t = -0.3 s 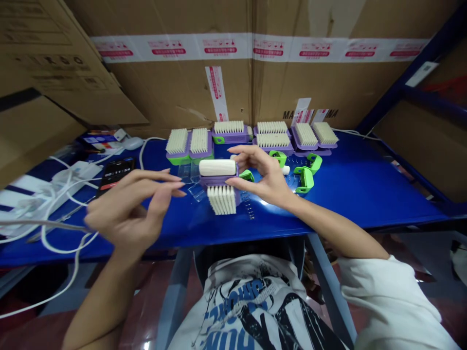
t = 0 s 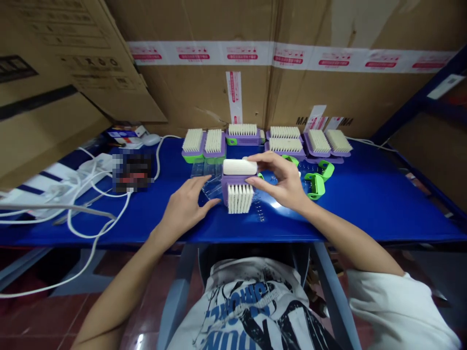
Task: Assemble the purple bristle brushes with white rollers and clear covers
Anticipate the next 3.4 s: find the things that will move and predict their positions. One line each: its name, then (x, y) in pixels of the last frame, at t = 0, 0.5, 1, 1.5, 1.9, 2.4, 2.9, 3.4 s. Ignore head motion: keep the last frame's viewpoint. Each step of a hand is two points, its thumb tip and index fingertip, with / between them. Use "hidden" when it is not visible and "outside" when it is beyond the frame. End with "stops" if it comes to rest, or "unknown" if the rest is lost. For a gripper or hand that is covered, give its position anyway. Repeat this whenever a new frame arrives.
purple bristle brush with white roller: (239, 185) (236, 186) (236, 190) (231, 189) (231, 190) (225, 189) (228, 195) (226, 197)
clear plastic cover: (212, 188) (201, 147) (232, 169) (227, 171) (226, 173) (221, 173) (226, 176) (222, 176)
left hand: (217, 195)/(212, 179) (216, 156)/(197, 127) (244, 176)/(232, 158) (221, 191)/(223, 159) (224, 201)/(219, 162) (222, 199)/(217, 156) (232, 215)/(214, 153) (239, 213)/(225, 180)
right hand: (245, 182)/(244, 162) (243, 183)/(243, 163) (242, 186)/(235, 155) (241, 189)/(229, 159) (240, 188)/(224, 159) (237, 180)/(218, 160) (227, 191)/(219, 169) (225, 183)/(207, 165)

